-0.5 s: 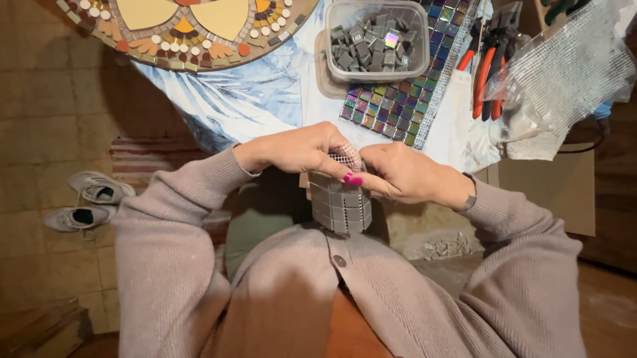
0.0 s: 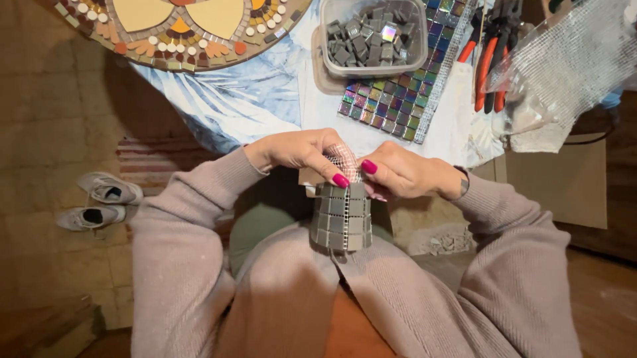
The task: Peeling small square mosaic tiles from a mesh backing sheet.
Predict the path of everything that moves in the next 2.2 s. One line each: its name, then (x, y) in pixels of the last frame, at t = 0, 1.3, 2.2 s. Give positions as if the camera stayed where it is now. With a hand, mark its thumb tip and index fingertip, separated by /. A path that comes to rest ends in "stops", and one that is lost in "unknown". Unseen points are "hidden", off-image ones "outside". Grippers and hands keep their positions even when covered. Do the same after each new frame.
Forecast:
mesh sheet of gray mosaic tiles: (341, 209) (326, 190) (322, 196)
left hand: (358, 183)/(360, 183) (330, 185)/(335, 177) (337, 186)/(316, 184)
right hand: (351, 169)/(366, 183) (401, 43)/(391, 38) (344, 175)/(362, 168)

